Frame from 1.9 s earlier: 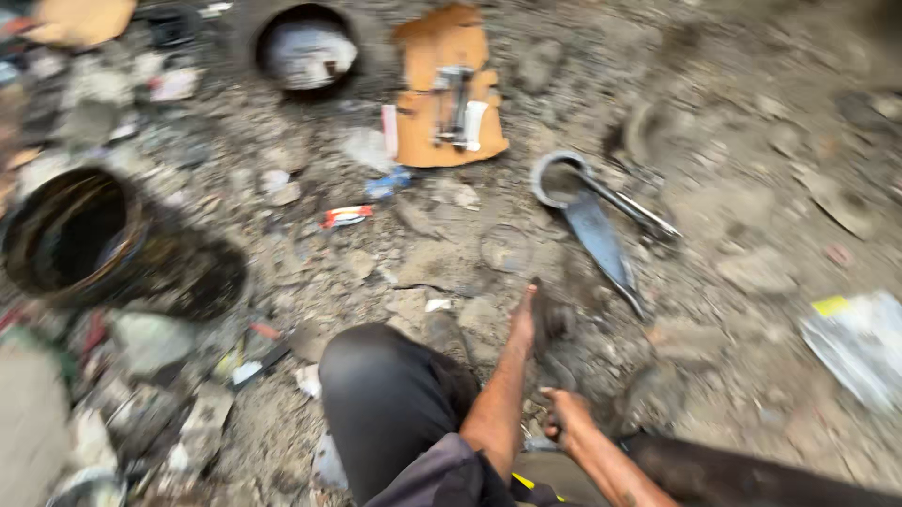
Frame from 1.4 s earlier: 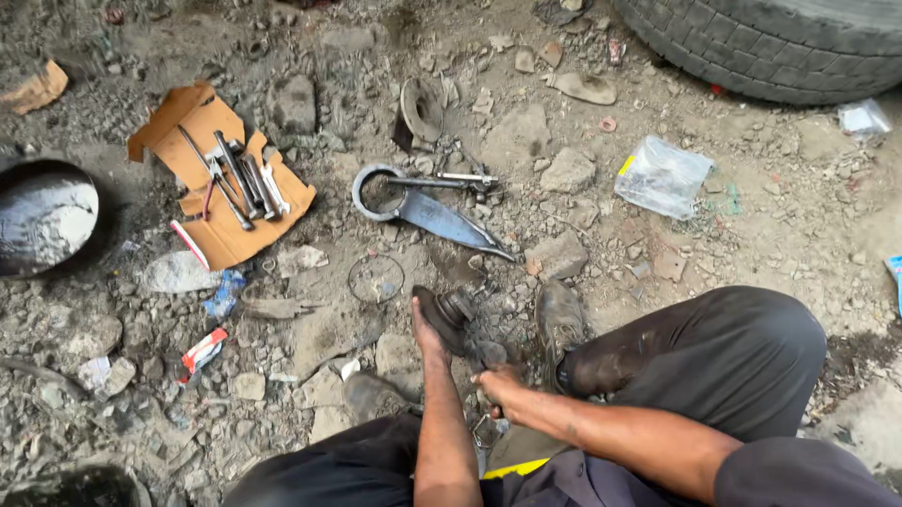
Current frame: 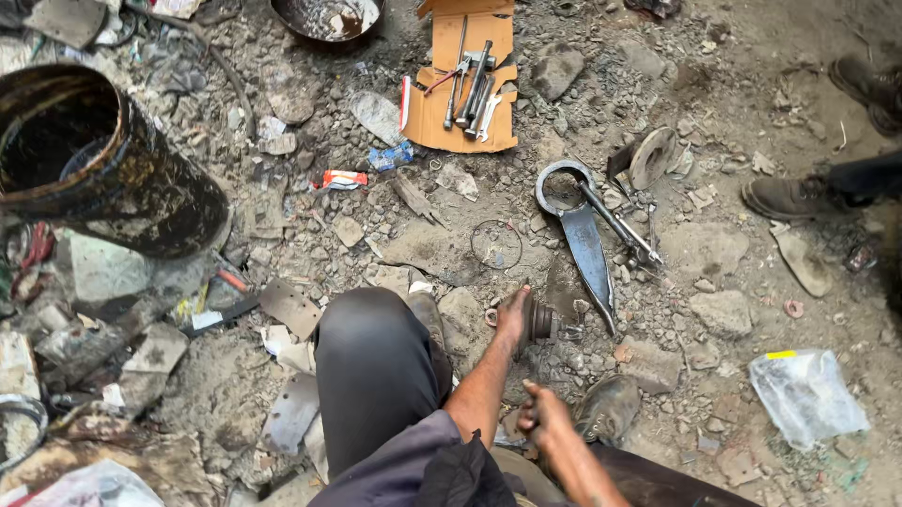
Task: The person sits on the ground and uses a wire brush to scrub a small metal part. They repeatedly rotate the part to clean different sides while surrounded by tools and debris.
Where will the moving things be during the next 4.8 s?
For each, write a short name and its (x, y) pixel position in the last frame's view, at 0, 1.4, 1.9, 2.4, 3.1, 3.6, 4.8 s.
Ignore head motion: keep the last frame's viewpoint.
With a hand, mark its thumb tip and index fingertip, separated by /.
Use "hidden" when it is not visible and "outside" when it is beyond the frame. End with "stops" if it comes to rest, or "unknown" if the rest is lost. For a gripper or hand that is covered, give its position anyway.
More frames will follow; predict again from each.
wire brush: (536, 377) (589, 342) (440, 121) (561, 265) (611, 261) (653, 294) (663, 271)
round flanged metal pulley part: (537, 321) (546, 313) (546, 313) (535, 317) (516, 348) (516, 350) (539, 380)
left hand: (523, 289)/(520, 290) (535, 278)/(526, 285) (534, 278)/(526, 298) (522, 278)/(510, 291) (515, 298)/(504, 313) (522, 318)/(511, 316) (544, 352)/(535, 350)
right hand: (531, 385)/(533, 390) (581, 348)/(580, 353) (464, 214)/(471, 112) (560, 308)/(562, 250) (612, 313)/(619, 258) (643, 314)/(655, 282) (655, 313)/(668, 271)

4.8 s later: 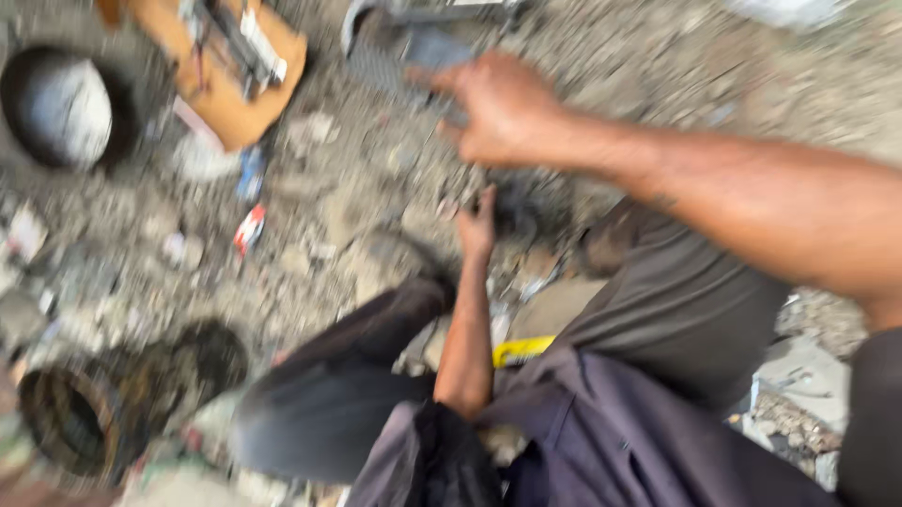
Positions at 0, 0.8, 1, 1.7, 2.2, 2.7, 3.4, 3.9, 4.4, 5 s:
wire brush: (404, 82) (385, 76) outside outside outside outside (356, 99) (307, 139) (343, 130) (347, 128)
round flanged metal pulley part: (510, 215) (479, 217) (501, 213) (499, 190) (506, 178) (497, 209) (495, 211) (505, 203) (503, 211) (494, 206)
left hand: (489, 194)/(487, 195) (468, 190)/(467, 207) (482, 185)/(481, 205) (471, 165)/(474, 192) (478, 147)/(474, 177) (458, 166)/(465, 187) (461, 172)/(465, 200) (475, 173)/(476, 198) (470, 177)/(474, 200) (464, 172)/(467, 197)
right hand: (447, 125)/(411, 74) (430, 139)/(380, 36) (460, 49)/outside outside outside outside (408, 164)/(401, 143) (357, 201)/(355, 184) (396, 197)/(399, 167) (399, 186)/(399, 162)

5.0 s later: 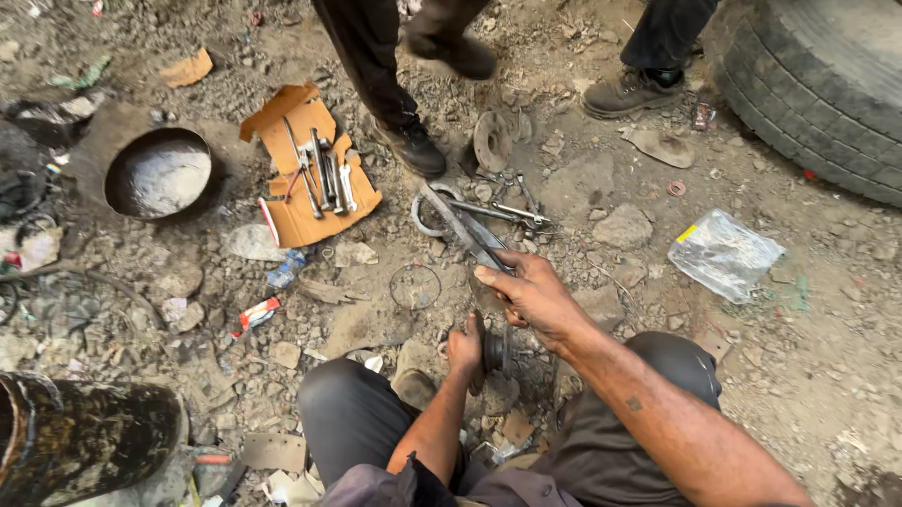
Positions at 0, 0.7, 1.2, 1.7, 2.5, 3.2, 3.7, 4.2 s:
wire brush: (464, 234) (473, 235) (475, 239) (487, 244) (509, 351) (509, 327) (527, 312) (531, 283)
round flanged metal pulley part: (488, 352) (494, 357) (488, 358) (490, 353) (494, 343) (497, 349) (506, 341) (507, 336)
left hand: (475, 316)/(466, 339) (474, 321)/(470, 345) (470, 323)/(465, 345) (473, 321)/(471, 342) (464, 306)/(483, 315) stops
right hand: (483, 273)/(478, 265) (487, 272)/(484, 263) (494, 274)/(493, 273) (502, 277)/(503, 275) (511, 376)/(517, 356) (510, 352)/(515, 330) (532, 343)/(536, 334) (528, 308)/(531, 313)

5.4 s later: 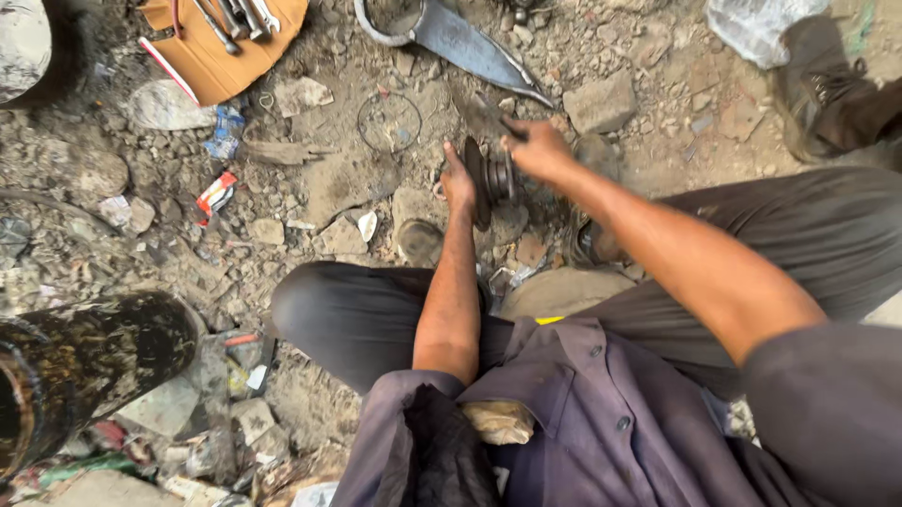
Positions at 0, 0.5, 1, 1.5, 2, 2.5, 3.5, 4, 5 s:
wire brush: (496, 117) (498, 164) (505, 194) (503, 206) (500, 204) (497, 192) (516, 179) (534, 211) (538, 122)
round flanged metal pulley part: (486, 180) (482, 184) (482, 186) (482, 182) (481, 182) (485, 173) (504, 153) (516, 150) (517, 158)
left hand: (445, 145)/(461, 172) (444, 148)/(471, 168) (450, 147)/(476, 167) (449, 147)/(471, 164) (451, 143)/(469, 163) (451, 134)/(460, 161) (468, 114)/(479, 134) (472, 105)/(488, 134) (476, 117)/(481, 148)
right hand: (506, 147)/(509, 132) (499, 187)/(503, 164) (516, 236)/(514, 196) (513, 257)/(510, 214) (511, 256)/(506, 215) (505, 230)/(501, 192) (531, 210)/(524, 171) (554, 233)/(543, 202) (551, 156)/(567, 89)

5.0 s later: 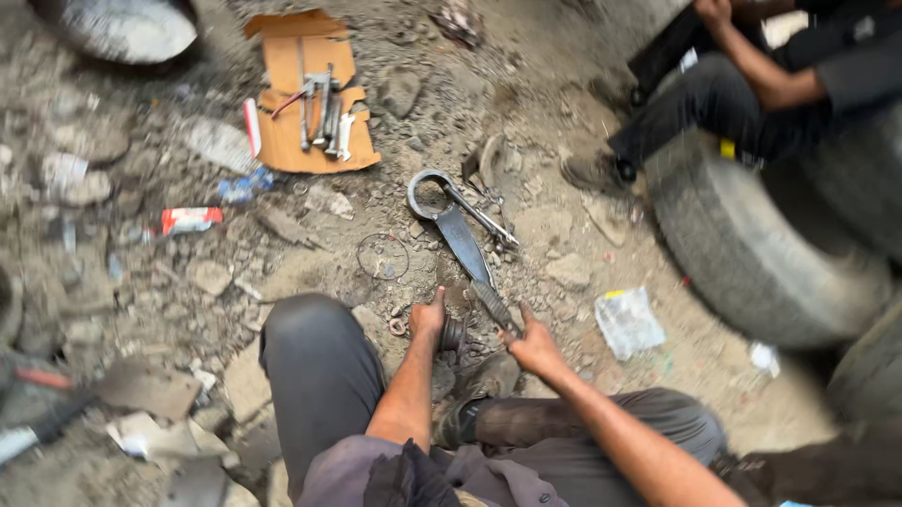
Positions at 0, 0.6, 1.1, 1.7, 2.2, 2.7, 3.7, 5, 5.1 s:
wire brush: (496, 308) (497, 297) (457, 313) (458, 328) (486, 303) (508, 274) (455, 353) (443, 355) (453, 335)
round flanged metal pulley part: (451, 334) (427, 344) (415, 336) (421, 337) (436, 337) (429, 332) stops
left hand: (440, 289)/(426, 314) (424, 298)/(408, 319) (411, 293)/(398, 313) (417, 299)/(410, 314) (431, 300)/(415, 312) (425, 293)/(408, 309) (426, 286)/(410, 304) stops
right hand: (497, 334)/(520, 299) (493, 327)/(509, 308) (457, 344)/(465, 341) (458, 348)/(462, 351) (484, 330)/(483, 337) (503, 311)/(508, 313) (453, 375)/(449, 397) (444, 382)/(440, 397) (455, 360)/(450, 374)

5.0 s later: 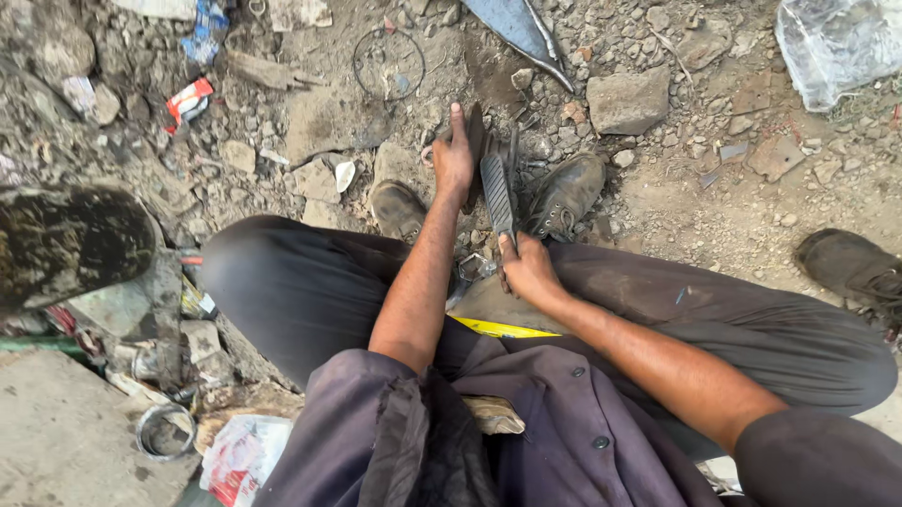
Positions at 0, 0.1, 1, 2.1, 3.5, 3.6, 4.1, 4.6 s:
wire brush: (498, 200) (509, 169) (502, 191) (502, 223) (558, 127) (554, 123) (522, 145) (513, 159)
round flanged metal pulley part: (478, 155) (478, 157) (477, 157) (482, 153) (506, 148) (503, 138) (484, 150) (492, 145)
left hand: (455, 107)/(458, 127) (455, 109)/(458, 129) (443, 111)/(439, 134) (430, 106)/(431, 136) (503, 128)/(486, 105) (494, 134)/(476, 109) (461, 121)/(461, 125) (470, 108)/(460, 107)
right hand: (501, 236)/(501, 250) (514, 202)/(513, 218) (503, 221)/(510, 223) (510, 251)/(508, 261) (556, 169)/(546, 182) (554, 168)/(545, 181) (530, 184)/(524, 195) (519, 194)/(517, 201)

